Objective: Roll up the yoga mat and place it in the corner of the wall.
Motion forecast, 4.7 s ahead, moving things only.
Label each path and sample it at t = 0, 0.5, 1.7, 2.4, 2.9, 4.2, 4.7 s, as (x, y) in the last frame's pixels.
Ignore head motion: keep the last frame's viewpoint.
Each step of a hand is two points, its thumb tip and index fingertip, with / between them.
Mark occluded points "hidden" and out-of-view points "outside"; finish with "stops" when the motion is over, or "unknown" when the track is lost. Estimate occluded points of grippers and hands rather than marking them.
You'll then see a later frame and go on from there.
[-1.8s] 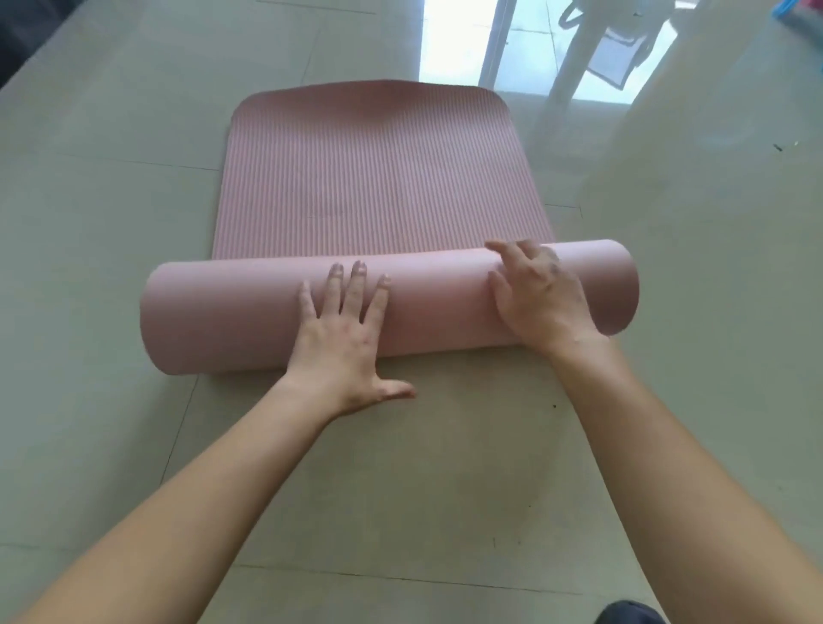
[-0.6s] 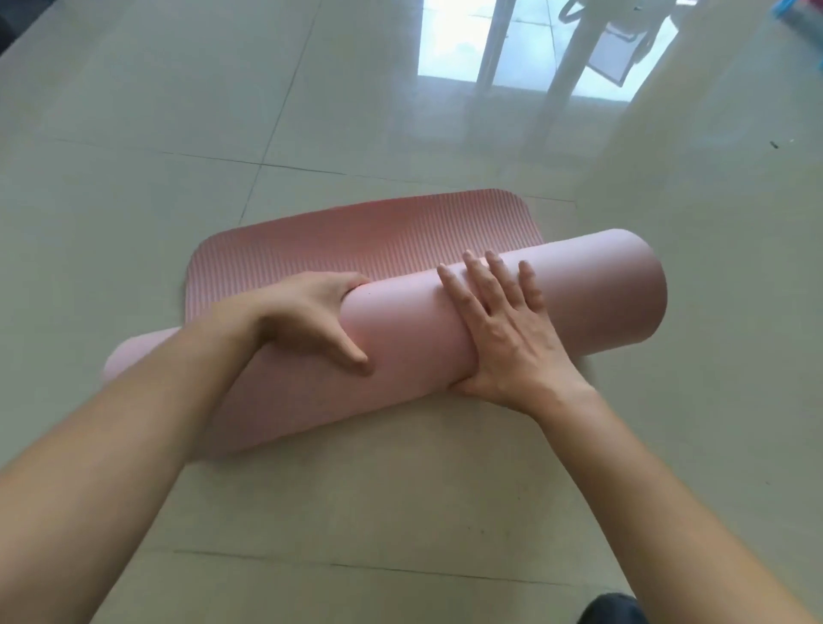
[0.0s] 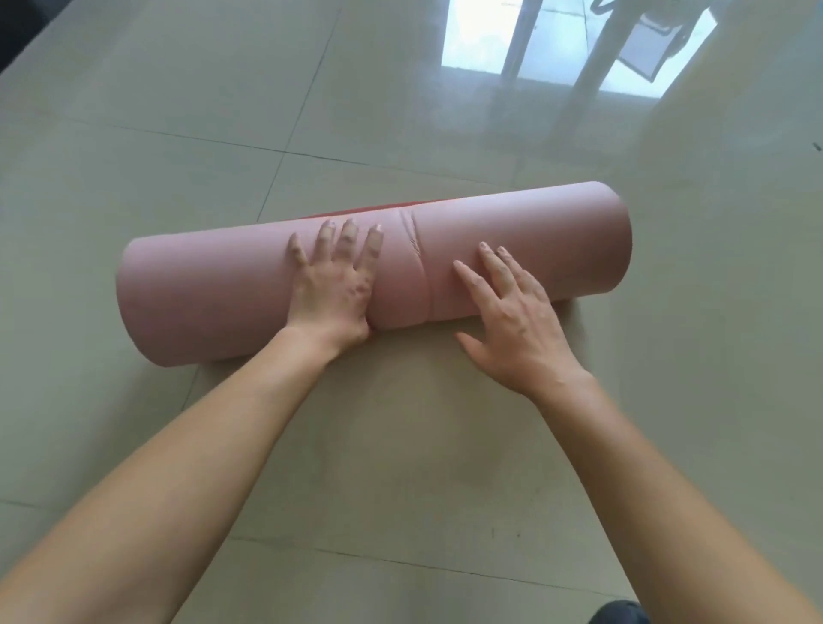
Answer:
pink yoga mat: (383, 273) (383, 312) hidden outside hidden hidden hidden
left hand: (369, 326)/(373, 227) (410, 318)/(393, 232) unknown
right hand: (459, 334)/(464, 261) (449, 344)/(470, 218) unknown

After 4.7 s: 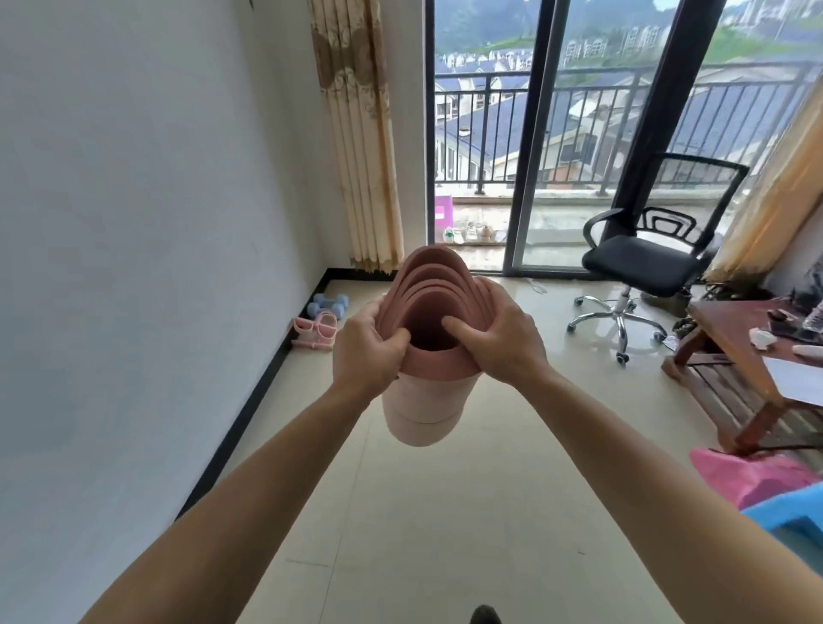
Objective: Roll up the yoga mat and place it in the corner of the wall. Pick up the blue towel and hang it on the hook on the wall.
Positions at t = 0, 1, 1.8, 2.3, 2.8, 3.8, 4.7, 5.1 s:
pink yoga mat: (430, 345) (376, 148) (338, 146) (319, 189) (321, 219) (320, 152) hidden hidden
left hand: (408, 326)/(401, 292) (366, 149)/(365, 146) (327, 153)/(322, 152) (314, 189)/(310, 191) (315, 217)/(313, 218) (280, 132)/(269, 127) (345, 134)/(341, 124) (344, 165)/(342, 159)
right hand: (448, 319)/(470, 278) (388, 151)/(388, 140) (343, 151)/(339, 145) (327, 187)/(322, 187) (326, 214)/(325, 214) (296, 131)/(291, 123) (304, 146)/(287, 129) (295, 183)/(273, 166)

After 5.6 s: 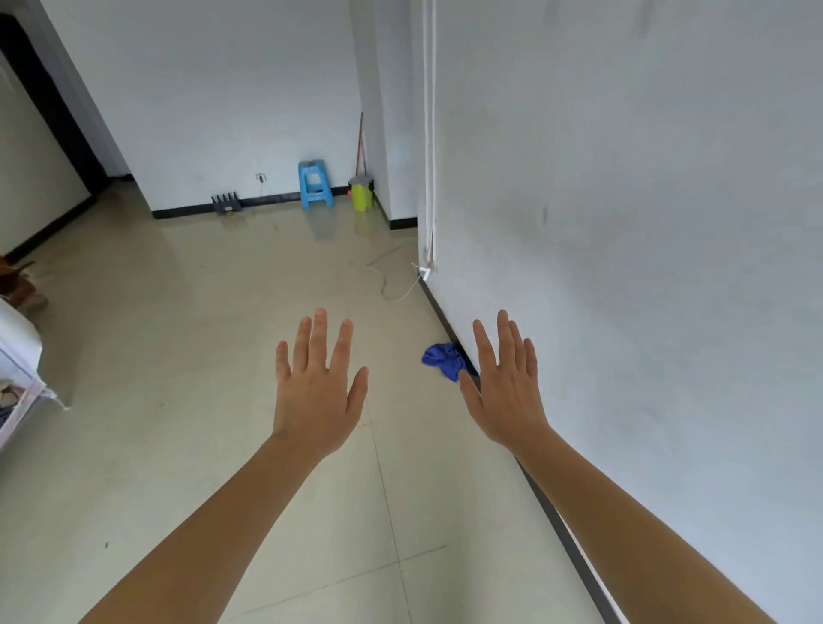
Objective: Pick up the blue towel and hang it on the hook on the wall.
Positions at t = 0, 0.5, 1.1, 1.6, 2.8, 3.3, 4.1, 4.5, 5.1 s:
blue towel: (444, 360) (444, 360) (444, 360) (444, 360) (419, 365) (416, 332) (414, 176) (423, 176) (424, 301)
left hand: (360, 370)/(341, 327) (351, 236)/(342, 218) (409, 226)/(405, 218) (421, 288)/(418, 286) (399, 358)/(400, 358) (402, 319)/(405, 320) (409, 158)/(410, 157) (432, 149)/(432, 149) (443, 281)/(440, 276)
right hand: (466, 373)/(482, 327) (409, 257)/(417, 229) (446, 241)/(456, 228) (445, 300)/(452, 295) (425, 369)/(433, 368) (432, 334)/(433, 335) (447, 165)/(454, 156) (444, 191)/(454, 182) (416, 315)/(429, 313)

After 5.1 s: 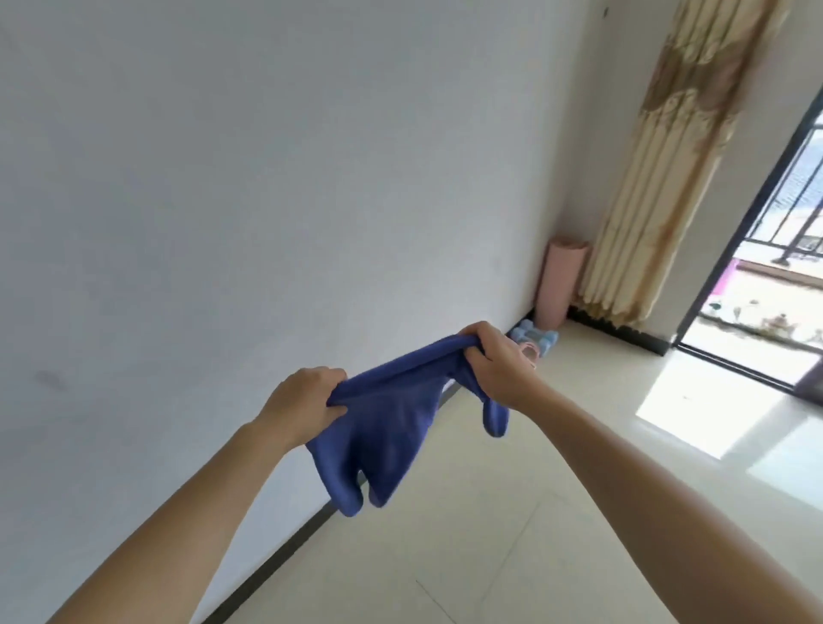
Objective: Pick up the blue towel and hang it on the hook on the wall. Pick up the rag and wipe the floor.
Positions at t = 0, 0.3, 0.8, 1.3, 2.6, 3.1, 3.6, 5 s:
blue towel: (392, 412) (522, 349) (577, 251) (629, 218) (609, 61) (607, 71) (612, 66) hidden
left hand: (339, 407)/(336, 406) (444, 317)/(442, 326) (593, 200)/(594, 202) (642, 181)/(644, 178) (594, 19)/(597, 17) (594, 41)/(594, 36) (576, 89)/(566, 75) outside
right hand: (476, 346)/(459, 344) (610, 295)/(599, 286) (665, 264)/(651, 258) (657, 205)/(650, 209) (618, 19)/(613, 14) (601, 54)/(598, 43) (587, 74)/(589, 56) (659, 303)/(642, 273)

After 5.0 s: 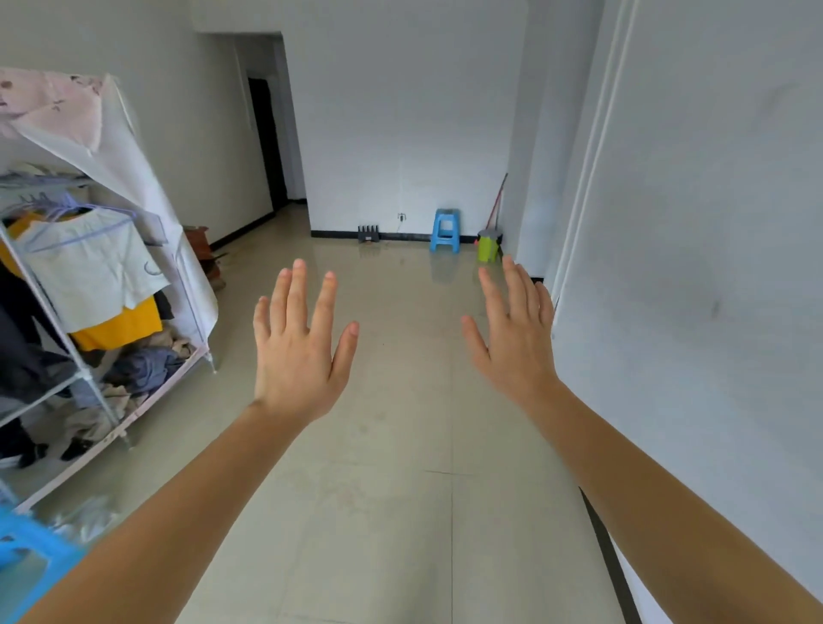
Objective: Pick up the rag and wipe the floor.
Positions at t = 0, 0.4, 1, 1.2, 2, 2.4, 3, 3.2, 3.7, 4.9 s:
left hand: (350, 324)/(327, 279) (341, 232)/(331, 211) (389, 187)/(382, 176) (380, 180)/(374, 171) (402, 169)/(400, 161) (400, 162)/(397, 156) (413, 159)/(412, 153) (420, 163)/(419, 159) (423, 166)/(422, 164) (441, 205)/(441, 206)
right hand: (469, 314)/(486, 272) (408, 244)/(417, 220) (429, 195)/(437, 181) (416, 184)/(423, 172) (423, 172)/(429, 165) (418, 165)/(423, 157) (430, 164)/(434, 158) (437, 167)/(441, 163) (440, 169)/(443, 165) (450, 206)/(454, 209)

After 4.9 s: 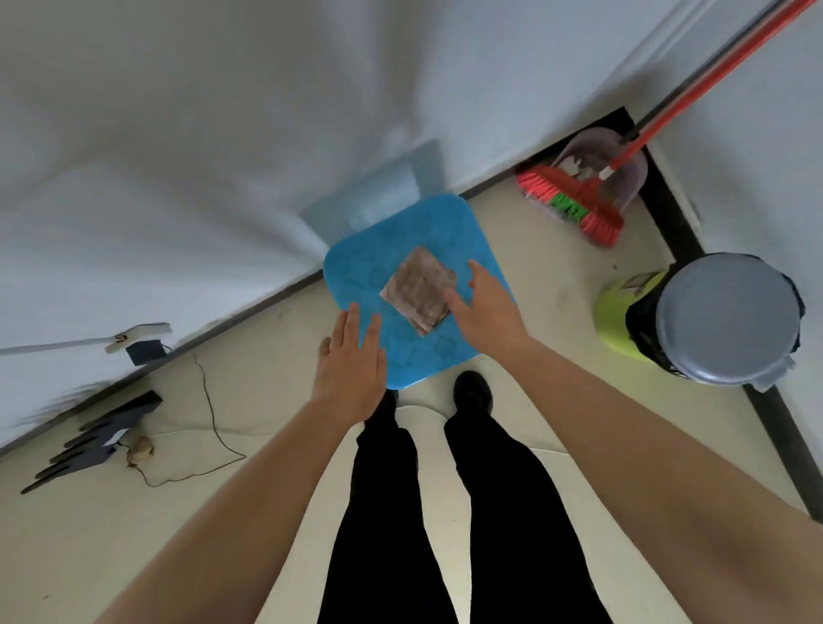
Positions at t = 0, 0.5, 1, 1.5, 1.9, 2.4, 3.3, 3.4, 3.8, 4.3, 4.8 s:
brown rag: (419, 289) (456, 282) outside hidden hidden hidden hidden hidden hidden hidden outside
left hand: (380, 346)/(371, 310) (357, 357)/(359, 320) outside unknown
right hand: (447, 292)/(470, 263) (484, 300)/(482, 296) outside unknown

